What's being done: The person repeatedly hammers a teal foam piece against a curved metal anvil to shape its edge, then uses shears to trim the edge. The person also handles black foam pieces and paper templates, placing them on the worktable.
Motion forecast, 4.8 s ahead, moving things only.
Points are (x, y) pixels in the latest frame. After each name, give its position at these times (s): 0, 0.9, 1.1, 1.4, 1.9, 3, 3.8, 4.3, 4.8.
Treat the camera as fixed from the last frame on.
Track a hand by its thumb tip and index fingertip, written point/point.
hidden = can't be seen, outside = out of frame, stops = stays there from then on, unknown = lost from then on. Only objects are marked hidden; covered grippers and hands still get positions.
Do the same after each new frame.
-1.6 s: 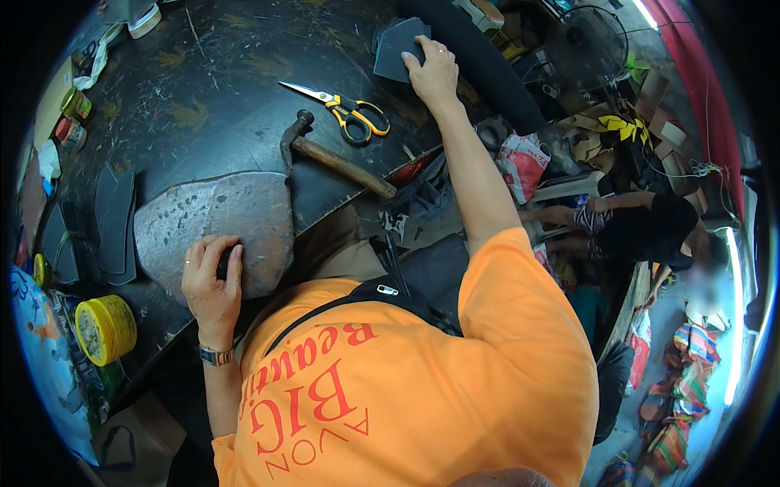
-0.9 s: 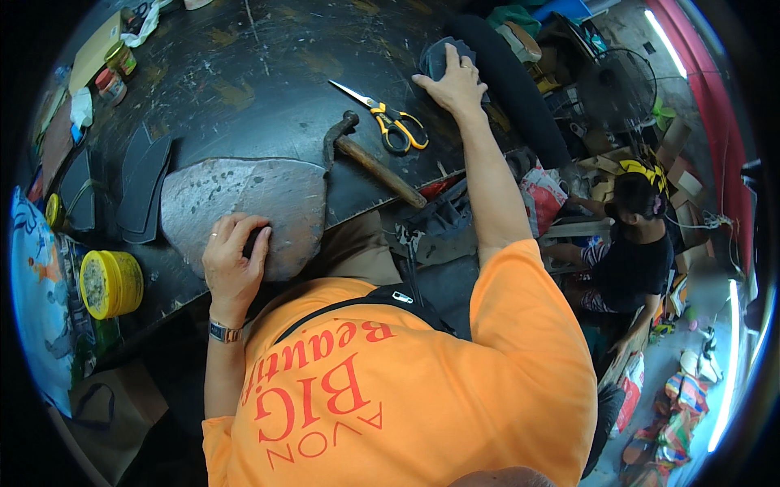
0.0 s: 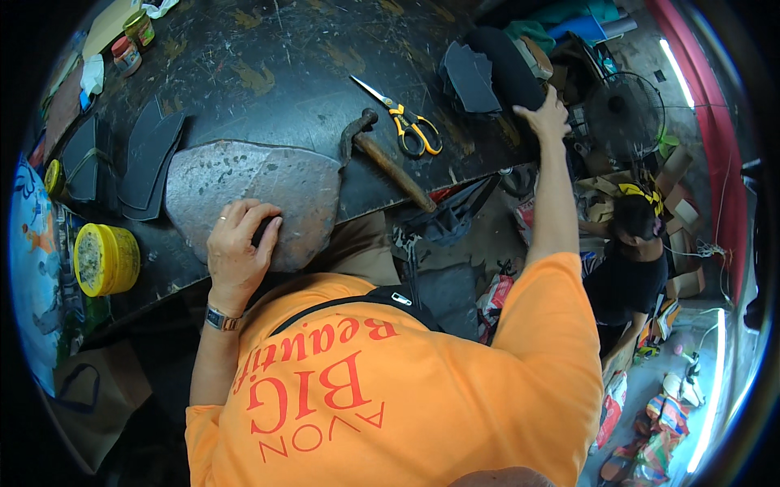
large black sheet with traced patterns: (509, 71) (521, 62) (340, 107) (275, 146) (291, 138) (264, 190) (320, 173) (324, 145) (295, 162)
left hand: (274, 221)/(271, 212) (276, 220)/(273, 212) (276, 217)/(267, 193) (272, 207)/(249, 169) (300, 185)/(294, 148) (222, 263)/(181, 205) (278, 226)/(267, 140) (238, 219)/(203, 172) (264, 221)/(230, 173)
right hand: (515, 108)/(550, 87) (522, 115)/(562, 84) (393, 132)/(382, 106) (319, 149)/(340, 106) (437, 109)/(469, 68) (289, 304)/(248, 239) (408, 144)/(417, 91) (499, 22)/outside (291, 151)/(306, 126)

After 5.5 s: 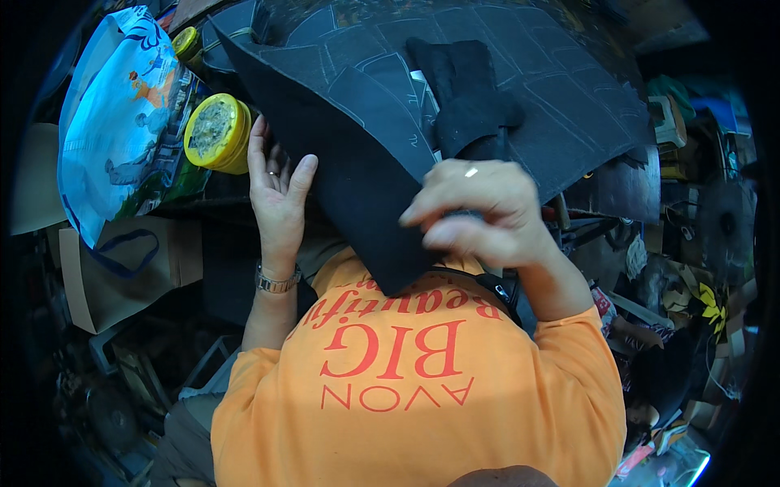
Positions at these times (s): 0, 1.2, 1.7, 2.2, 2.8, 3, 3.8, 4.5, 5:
large black sheet with traced patterns: (414, 140) (519, 111) stops
stack of long black pattern pieces: (380, 110) (389, 135) (392, 154) (392, 157) (362, 141) (338, 145) (304, 129) (309, 137) (311, 136)
long black pattern piece: hidden hidden hidden hidden hidden hidden hidden (454, 130) (398, 131)
left hand: (308, 153)/(261, 118) (394, 210)/(372, 161) (388, 203)/(359, 141) (383, 190)/(388, 167) (353, 172)/(355, 136) (317, 154)/(324, 115) (315, 134)/(319, 93) (308, 125)/(331, 96) (314, 122)/(332, 93)
right hand: (426, 241)/(418, 221) (409, 188)/(420, 138) (462, 107)/(465, 94) (396, 176)/(414, 132) (492, 151)/(496, 118) (488, 151)/(485, 119) (484, 141)/(478, 121) (478, 131)/(463, 110) (458, 136)/(453, 106)

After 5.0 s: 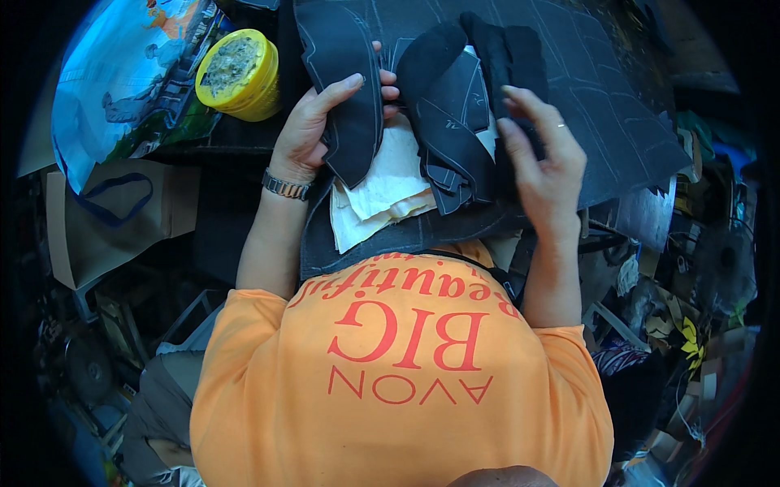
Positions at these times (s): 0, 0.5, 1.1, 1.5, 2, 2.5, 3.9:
stack of long black pattern pieces: (345, 91) (344, 95) (345, 107) (345, 95) (341, 93) (341, 89) (341, 85)
long black pattern piece: (439, 103) (444, 116) (419, 114) (580, 123) (574, 137) (573, 110) (572, 108)
long black pattern piece: hidden hidden hidden (525, 110) (525, 110) (525, 110) (563, 120)
left hand: (350, 76)/(373, 50) (358, 80)/(375, 52) (322, 67)/(366, 61) (299, 57)/(379, 67) (296, 55)/(377, 67) (300, 58)/(374, 66) (304, 60)/(374, 69)
right hand: (505, 123)/(509, 91) (483, 139)/(492, 110) (453, 153)/(452, 113) (601, 111)/(608, 89) (596, 132)/(593, 105) (585, 97)/(611, 73) (580, 135)/(575, 102)

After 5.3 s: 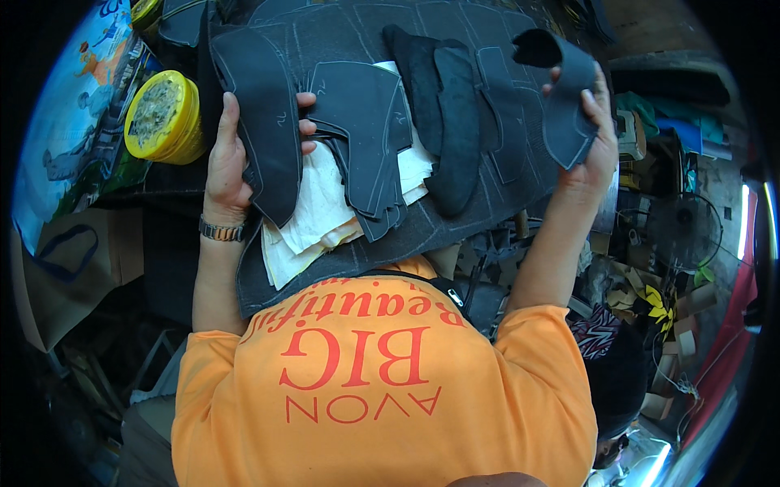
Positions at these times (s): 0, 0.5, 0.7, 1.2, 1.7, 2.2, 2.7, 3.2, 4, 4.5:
large black sheet with traced patterns: (487, 201) (487, 201) (487, 201) (487, 201) (487, 201) (487, 201) (487, 201) (487, 201) (432, 151) (393, 113)
stack of long black pattern pieces: (266, 119) (264, 121) (265, 124) (264, 127) (271, 149) (320, 159) (445, 148) (434, 128) (450, 140) hidden
long black pattern piece: (565, 97) (535, 105) (537, 104) (486, 86) (481, 80) (338, 154) (413, 118) (435, 122) hidden hidden
left hand: (218, 95)/(295, 89) (216, 93)/(295, 86) (215, 94)/(298, 88) (219, 95)/(300, 88) (230, 88)/(317, 82) (311, 114)/(334, 109) (396, 37)/(426, 49) (211, 175)/(184, 138) (308, 91)/(329, 83) (407, 129)/(422, 107)
right hand: (589, 99)/(589, 62) (547, 100)/(548, 69) (556, 107)/(556, 63) (509, 83)/(505, 32) (502, 62)/(498, 14) (353, 172)/(354, 102) (414, 129)/(414, 68) (441, 139)/(459, 102) (573, 109)/(631, 107) (445, 198)/(432, 168)

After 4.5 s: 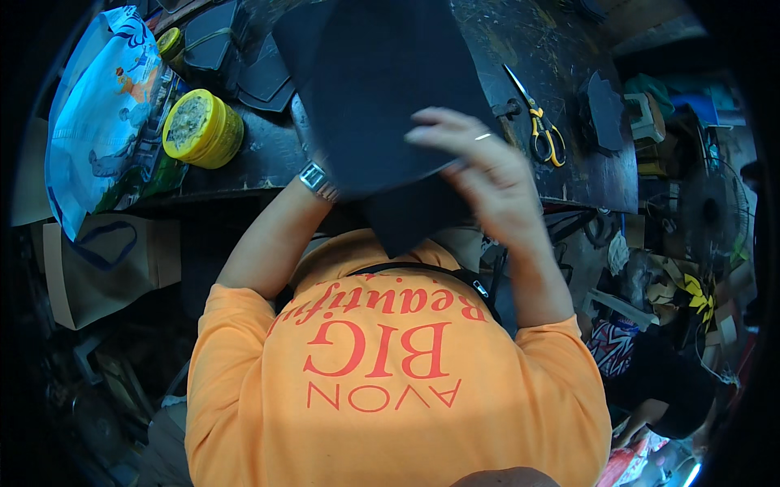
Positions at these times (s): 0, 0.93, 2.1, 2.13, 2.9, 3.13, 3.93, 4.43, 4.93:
large black sheet with traced patterns: (384, 103) (378, 107) (387, 112) (385, 113) (441, 123) (490, 83) (520, 58) (524, 61) (538, 57)
yellow-handled shears: (537, 118) (537, 118) (537, 118) (537, 118) (537, 118) (540, 128) (548, 155) (551, 169) (504, 45)
left hand: (404, 120)/(418, 101) (371, 146)/(357, 99) (336, 140)/(298, 97) (336, 140)/(299, 97) (389, 115)/(380, 98) (460, 41)/(445, 18) (497, 35)/(488, 9) (478, 51)/(476, 23) (479, 64)/(478, 34)
right hand: (443, 174)/(423, 145) (425, 180)/(430, 145) (431, 134)/(426, 114) (434, 135)/(429, 115) (485, 128)/(467, 119) (541, 82)/(525, 76) (528, 131)/(553, 91) (551, 172)/(566, 146) (511, 52)/(512, 34)

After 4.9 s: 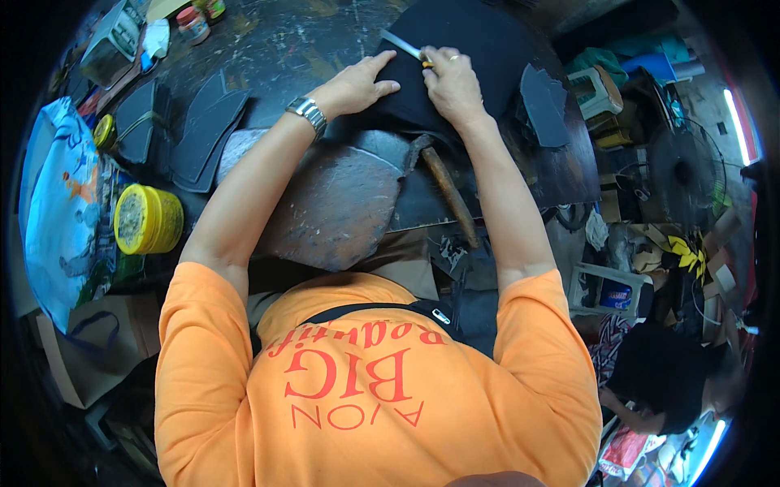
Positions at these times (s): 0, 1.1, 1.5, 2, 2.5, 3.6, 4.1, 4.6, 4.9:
yellow-handled shears: (424, 60) (440, 54) stops
wooden-handled hammer: (444, 185) (444, 185) (444, 185) (444, 185) hidden (447, 170) (407, 195) stops
teal-backed dark foam piece: (207, 138) (221, 130) (222, 120) (239, 117) (308, 226) (332, 253) (340, 258) stops
left hand: (399, 88)/(395, 55) (247, 216)/(245, 199) (239, 125)/(223, 118) (211, 137)/(210, 128) (302, 194)/(305, 172) (333, 201)/(341, 184) (343, 219)/(353, 198) stops
right hand: (431, 66)/(430, 47) (255, 101)/(267, 61) (264, 100)/(276, 62) (302, 104)/(304, 60) (347, 158)/(347, 138) (462, 192)/(461, 155) (422, 226)/(425, 195) (424, 234)/(425, 205) (424, 235)/(424, 205)

